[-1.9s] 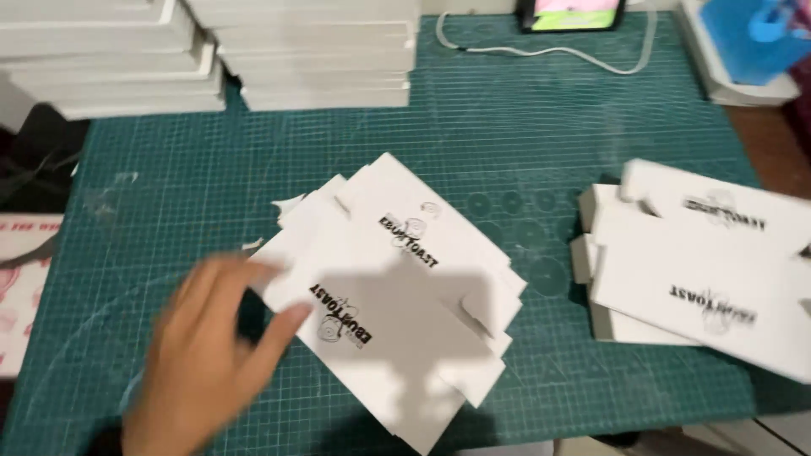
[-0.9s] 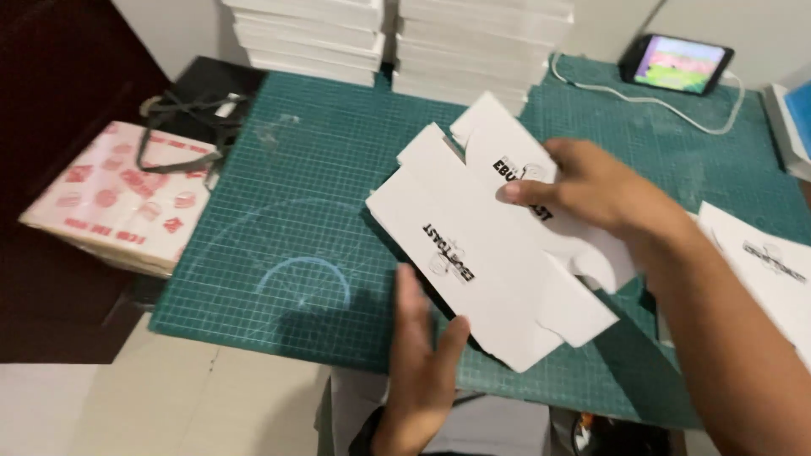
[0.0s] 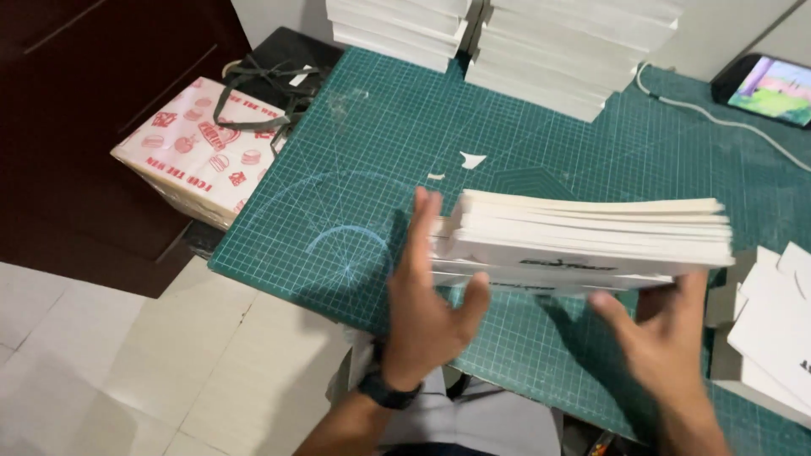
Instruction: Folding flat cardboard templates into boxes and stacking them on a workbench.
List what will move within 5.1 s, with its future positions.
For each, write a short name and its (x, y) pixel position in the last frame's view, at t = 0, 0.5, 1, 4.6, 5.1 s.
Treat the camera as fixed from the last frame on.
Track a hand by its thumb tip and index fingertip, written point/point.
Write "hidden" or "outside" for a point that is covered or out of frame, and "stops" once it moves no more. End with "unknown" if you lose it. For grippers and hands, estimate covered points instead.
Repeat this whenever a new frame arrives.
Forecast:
stack of white printed box templates: (577, 247) (569, 245) (541, 244) outside outside
left hand: (481, 273)/(423, 197) (454, 270)/(419, 209) (433, 265)/(405, 214) outside outside
right hand: (610, 295)/(678, 222) (625, 276)/(654, 242) (602, 275)/(629, 248) unknown

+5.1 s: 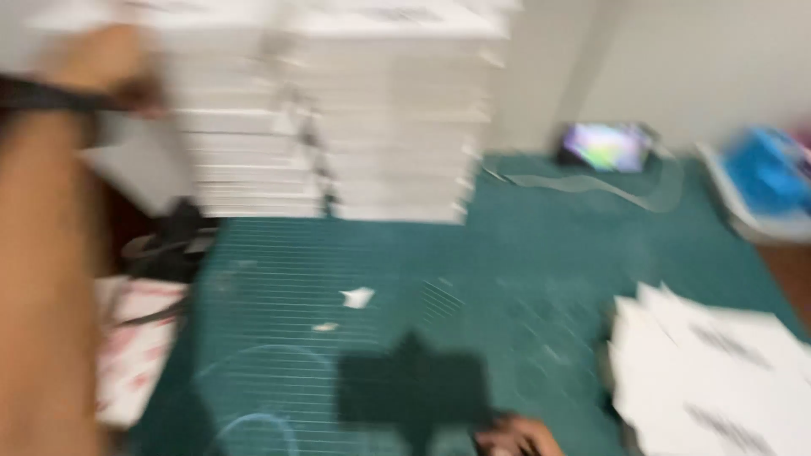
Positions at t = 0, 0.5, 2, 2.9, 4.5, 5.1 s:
thick stack of white printed box templates: (716, 380) (716, 380) (737, 407) (738, 404) (745, 419) (510, 403)
left hand: (149, 106)/(135, 104) (334, 292)/(337, 283) (636, 404)/(628, 369) (628, 377)/(633, 359) (626, 338)/(599, 263) (453, 423)/(419, 349)

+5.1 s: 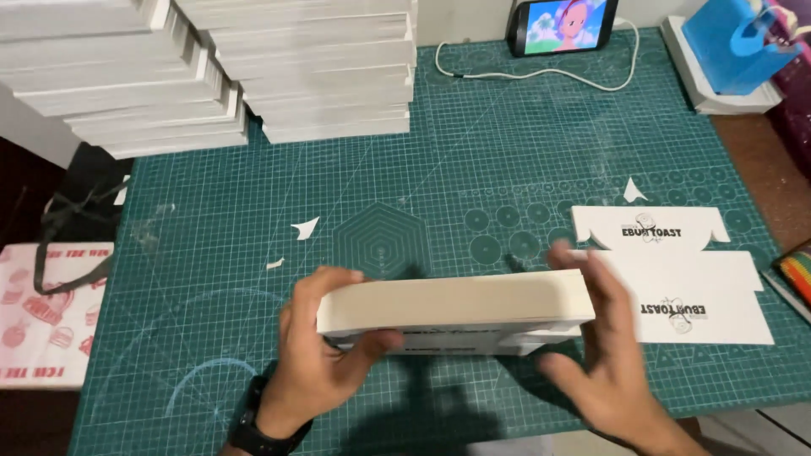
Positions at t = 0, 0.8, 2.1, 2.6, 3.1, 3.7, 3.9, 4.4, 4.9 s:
thick stack of white printed box templates: (456, 314) outside outside outside outside outside outside outside outside
left hand: (399, 343)/(355, 274) (295, 441)/(336, 435) outside outside outside outside outside outside outside
right hand: (540, 355)/(577, 259) outside outside outside outside outside outside outside outside

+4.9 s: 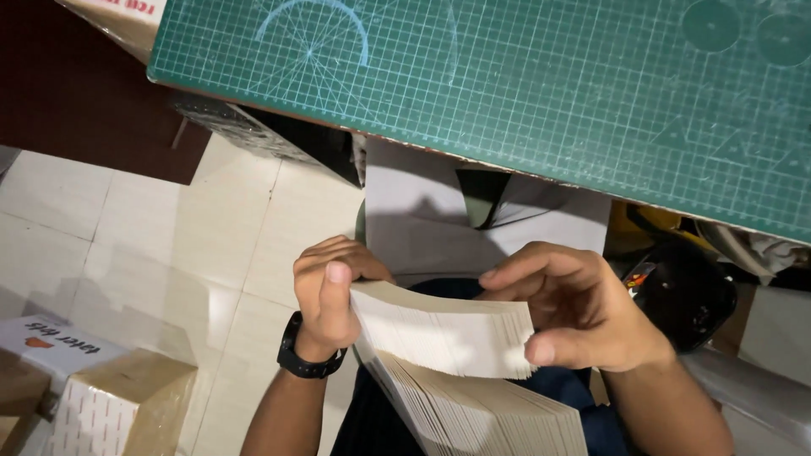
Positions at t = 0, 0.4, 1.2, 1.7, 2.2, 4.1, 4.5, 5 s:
thick stack of white printed box templates: (450, 374) (457, 372) (467, 371) (472, 369) (476, 368) (544, 307) (501, 358) (492, 366)
left hand: (340, 263)/(387, 291) (337, 265)/(382, 295) (352, 261)/(390, 290) (356, 261)/(392, 291) (360, 261)/(397, 291) unknown
right hand: (531, 358)/(489, 284) (522, 321)/(506, 279) (538, 331)/(519, 307) (535, 362)/(530, 303) (540, 337)/(522, 307) (536, 323)/(530, 292) (554, 357)/(555, 300) (546, 362)/(553, 306)

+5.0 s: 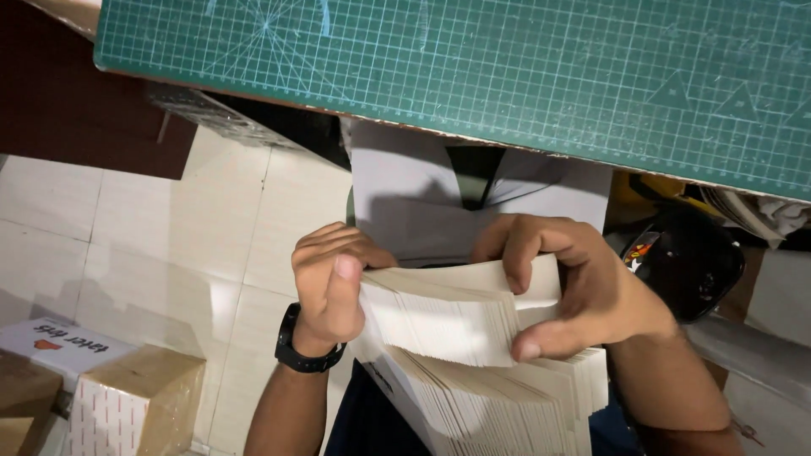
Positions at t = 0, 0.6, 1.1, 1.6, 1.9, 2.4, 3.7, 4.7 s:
left hand: (348, 253)/(391, 278) (348, 257)/(390, 279) (344, 257)/(389, 278) (348, 255)/(391, 279) (347, 255)/(389, 279) (344, 256)/(387, 281) (354, 268)/(403, 275) (353, 268)/(401, 277)
right hand: (518, 352)/(528, 292) (531, 361)/(513, 294) (509, 352)/(513, 293) (525, 348)/(510, 293) (509, 357)/(513, 291) (495, 317)/(500, 260) (504, 331)/(496, 297) (507, 354)/(495, 288)

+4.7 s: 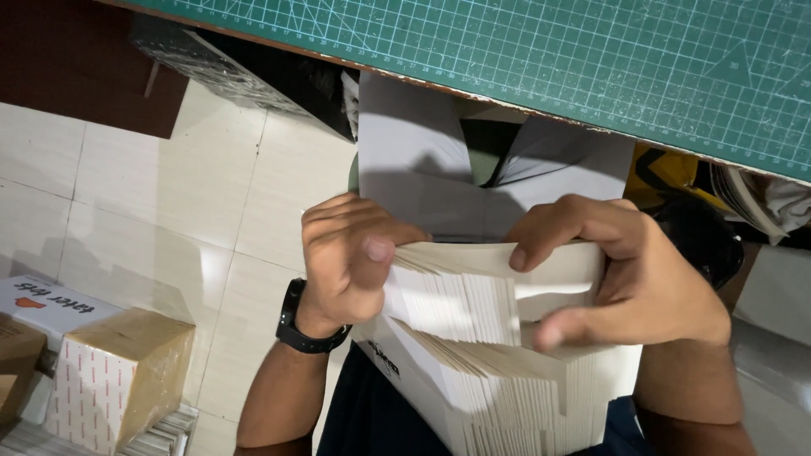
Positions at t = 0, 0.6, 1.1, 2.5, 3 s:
thick stack of white printed box templates: (492, 345) (489, 342) (493, 343) (495, 319) (466, 262)
left hand: (377, 236)/(420, 250) (375, 235)/(420, 249) (373, 239)/(418, 253) (360, 263)/(418, 238) (368, 247)/(376, 208)
right hand: (536, 338)/(525, 267) (521, 334)/(529, 264) (515, 315)/(526, 257) (512, 303)/(506, 230) (536, 272)/(532, 205)

